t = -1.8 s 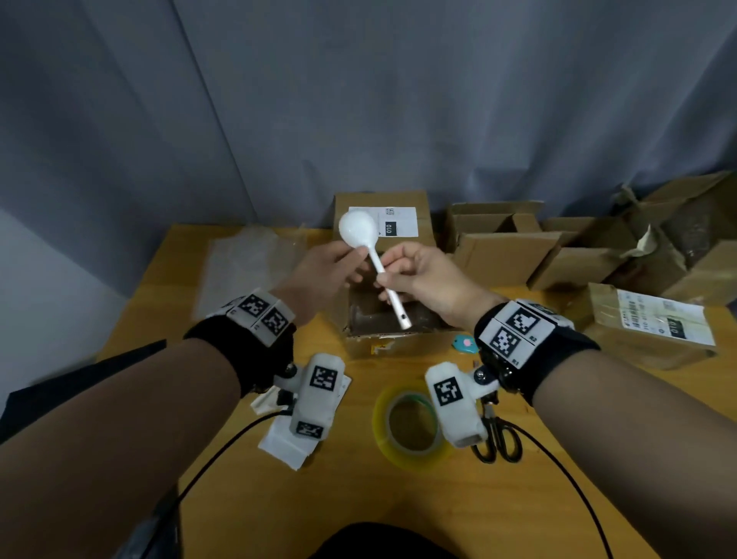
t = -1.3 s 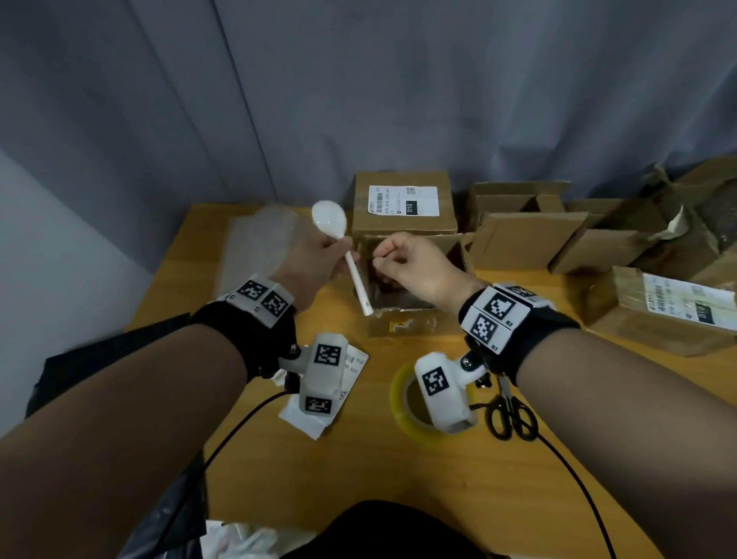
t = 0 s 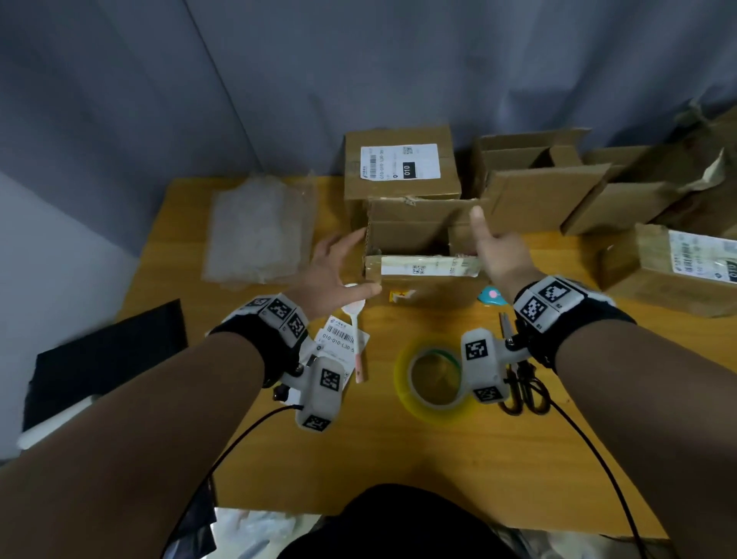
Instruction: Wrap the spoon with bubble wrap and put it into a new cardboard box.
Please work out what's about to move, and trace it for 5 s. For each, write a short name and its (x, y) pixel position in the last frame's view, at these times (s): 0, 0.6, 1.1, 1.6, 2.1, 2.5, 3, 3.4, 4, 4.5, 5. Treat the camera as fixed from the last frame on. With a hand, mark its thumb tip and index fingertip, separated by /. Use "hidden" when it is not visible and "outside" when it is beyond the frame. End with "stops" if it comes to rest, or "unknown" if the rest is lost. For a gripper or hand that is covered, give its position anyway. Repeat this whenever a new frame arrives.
opened cardboard box with tape and label: (421, 251) (462, 233) (646, 290) outside (708, 320) stops
plain open cardboard box: (533, 184) (533, 184) (533, 184) (533, 184) (533, 184) (533, 184) (560, 186) (549, 143) (415, 256) (421, 256) (394, 261)
left hand: (384, 290)/(365, 226) (404, 222)/(392, 219) (641, 231)/(587, 239) outside/(709, 314) (647, 286)/(678, 243) (592, 228)/(593, 180) (546, 169)/(536, 173) (499, 146)/(491, 147) (379, 261)/(378, 262) (402, 265)/(393, 274) (379, 297)/(361, 249)
right hand: (473, 207)/(476, 248) (505, 221)/(524, 213) (699, 270)/(707, 282) outside outside (705, 216)/(706, 183) (645, 220)/(648, 197) (690, 133)/(680, 125) (457, 227)/(453, 228) (457, 256)/(469, 226) (415, 273)/(422, 259)

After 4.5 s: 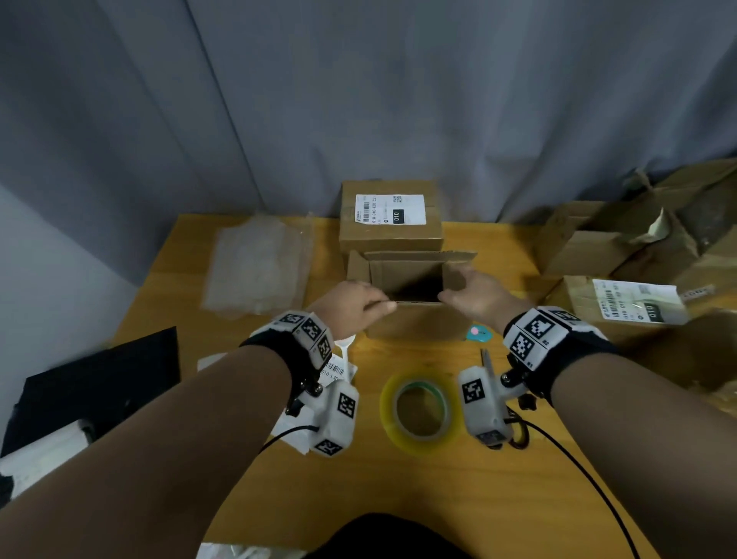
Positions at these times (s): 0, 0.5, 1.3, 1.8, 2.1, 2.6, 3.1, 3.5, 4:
white plastic spoon: (346, 357) (346, 357) (346, 357) (346, 357) (346, 357) (346, 357) (346, 357) (346, 357) (330, 338)
plain open cardboard box: (409, 292) (384, 295) (392, 297) stops
small bubble wrap sheet: (259, 265) (259, 265) (259, 265) (259, 265) (259, 265) (260, 247) (261, 231) (263, 285) (262, 276)
left hand: (391, 299)/(383, 307) (369, 328)/(354, 283) (316, 253)/(309, 243) (302, 309)/(295, 288) (286, 318)/(287, 301) (257, 252)/(228, 225) (217, 226)/(220, 228) (245, 308)/(242, 306) (234, 288)/(232, 289)
right hand: (441, 292)/(453, 266) (403, 307)/(410, 294) (412, 238)/(404, 224) (372, 252)/(363, 247) (378, 250)/(370, 244) (374, 258)/(363, 244) (337, 282)/(333, 280) (334, 366)/(344, 372) (329, 345)/(338, 346)

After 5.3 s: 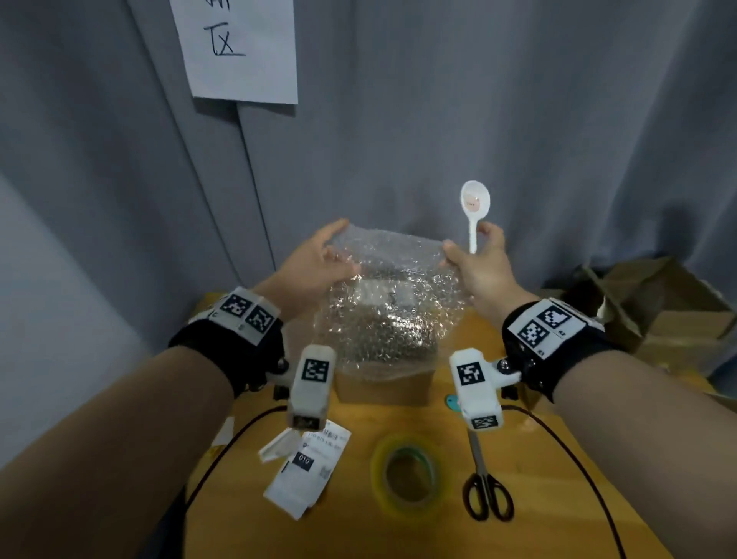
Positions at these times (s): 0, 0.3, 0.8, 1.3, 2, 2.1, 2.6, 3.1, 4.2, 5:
white plastic spoon: (473, 226) (429, 262) (443, 250) (454, 242) (464, 230) (465, 230) (382, 300) (340, 270) (370, 336) (367, 349)
plain open cardboard box: (386, 369) (386, 369) (386, 369) (386, 369) (386, 369) (386, 369) (386, 369) (386, 369) (386, 369) (394, 356)
small bubble wrap sheet: (389, 300) (386, 309) (389, 291) (389, 279) (388, 295) (394, 297) (383, 294) (342, 266) (366, 321) (371, 343)
left hand: (361, 268)/(340, 219) (360, 266)/(351, 263) (353, 238)/(333, 238) (363, 277)/(367, 274) (361, 277)/(368, 281) (356, 289)/(363, 290) (357, 285)/(370, 296) (312, 269)/(321, 267) (353, 320)/(354, 316) (363, 357)/(352, 324)
right hand: (445, 238)/(470, 225) (415, 291)/(426, 287) (437, 254)/(428, 261) (422, 265)/(436, 269) (423, 273)/(443, 253) (430, 273)/(447, 257) (396, 300)/(397, 303) (417, 333)/(418, 327) (375, 354)/(381, 285) (399, 343)/(387, 342)

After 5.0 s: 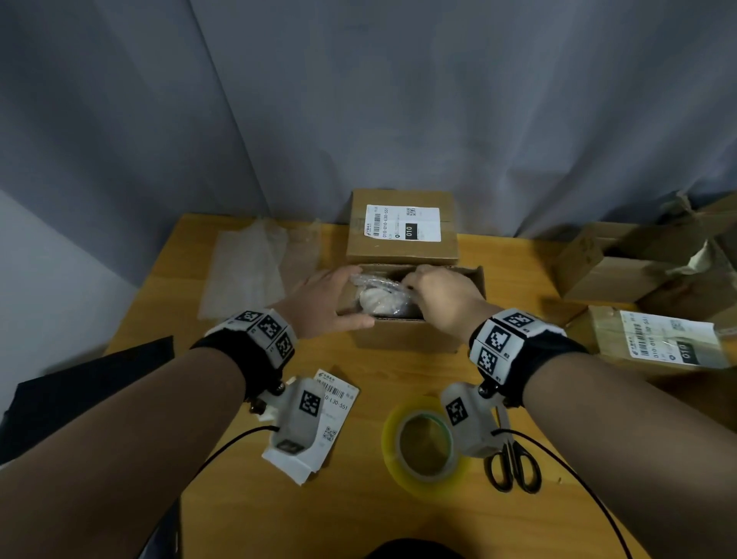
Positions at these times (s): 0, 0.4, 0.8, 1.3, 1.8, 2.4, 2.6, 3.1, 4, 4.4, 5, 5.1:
long bubble wrap sheet: (263, 267) (263, 267) (263, 267) (263, 267) (263, 267) (263, 267) (263, 267) (261, 274) (287, 234) (395, 213) (405, 206) (424, 202)
left hand: (375, 316)/(361, 269) (378, 324)/(370, 271) (394, 347)/(393, 265) (395, 339)/(388, 287) (274, 297)/(266, 283) (247, 314)/(244, 295) (244, 296)/(248, 299) (247, 301)/(248, 298) (272, 147)/(237, 90) (342, 233)/(346, 245) outside outside
right hand: (421, 296)/(406, 293) (428, 296)/(417, 298) (427, 295)/(418, 290) (407, 309)/(421, 329) (335, 264)/(330, 270) (277, 286)/(281, 300) (277, 285)/(279, 297) (289, 277)/(287, 273) (263, 239)/(266, 233) (470, 143)/(461, 159) (561, 110)/(608, 64) (588, 51)/(599, 34)

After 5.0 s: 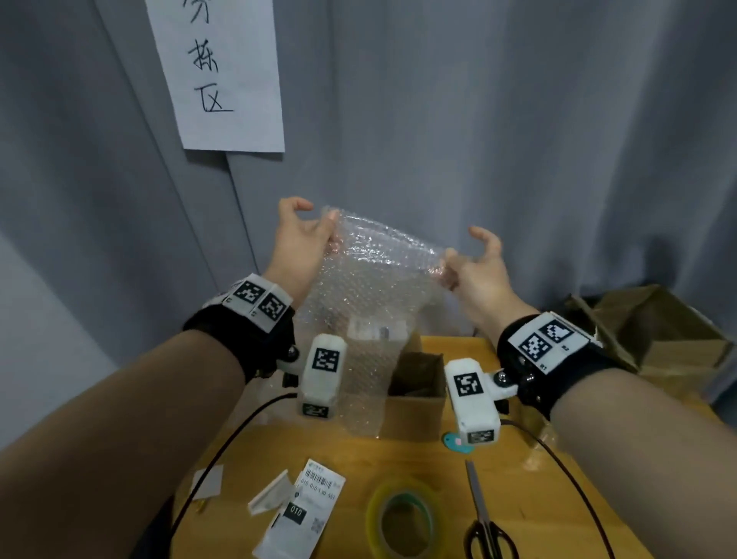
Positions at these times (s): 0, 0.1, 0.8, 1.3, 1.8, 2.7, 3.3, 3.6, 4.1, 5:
plain open cardboard box: (403, 398) (403, 398) (403, 398) (403, 398) (403, 398) (403, 398) (403, 398) (403, 398) (403, 398) (402, 424)
long bubble wrap sheet: (368, 311) (380, 308) (401, 277) (406, 309) (368, 309) (380, 309) (401, 306) (396, 290) (386, 324) (380, 327)
left hand: (330, 208)/(315, 204) (330, 203)/(316, 197) (347, 215)/(346, 227) (373, 245)/(330, 232) (321, 254)/(291, 220) (329, 243)/(327, 227) (361, 288)/(350, 278) (348, 242)/(331, 249) (339, 317)/(343, 322) (345, 406)/(347, 408)
right hand: (445, 254)/(468, 231) (446, 230)/(455, 220) (454, 209)/(464, 224) (468, 250)/(492, 228) (428, 282)/(468, 265) (412, 294)/(438, 275) (414, 278)/(425, 266) (435, 265)/(438, 263) (439, 316)/(439, 288) (413, 344)/(409, 320)

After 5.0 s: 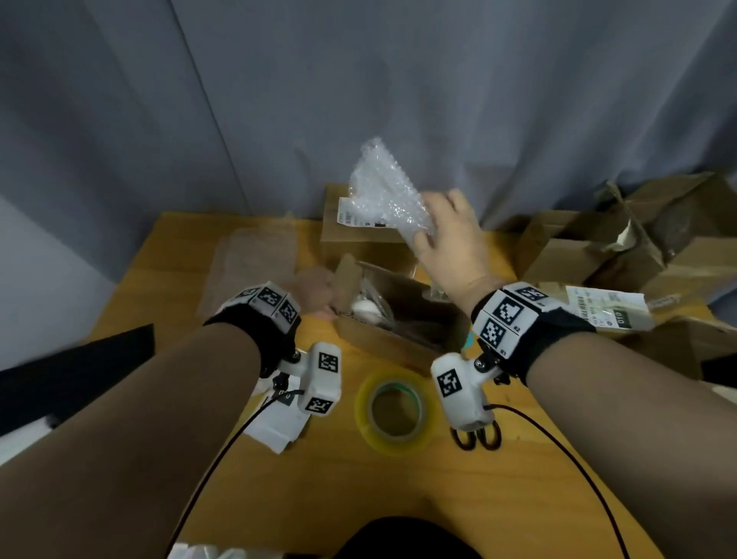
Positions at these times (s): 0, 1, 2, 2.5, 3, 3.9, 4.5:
plain open cardboard box: (397, 317) (384, 327) (391, 329) (384, 319) (381, 309) (389, 302) (384, 307)
long bubble wrap sheet: (389, 194) (377, 295) (397, 307) (389, 301) (396, 301) stops
left hand: (336, 297)/(337, 299) (367, 276)/(367, 271) (387, 354)/(379, 329) (382, 329)/(361, 324) (342, 316)/(329, 279) (350, 322)/(353, 300) (348, 320)/(344, 246)
right hand: (421, 228)/(418, 198) (399, 308)/(378, 288) (403, 346)/(409, 330) (396, 319)/(401, 297) (400, 317)/(405, 255) (441, 285)/(450, 251) (425, 294)/(432, 260)

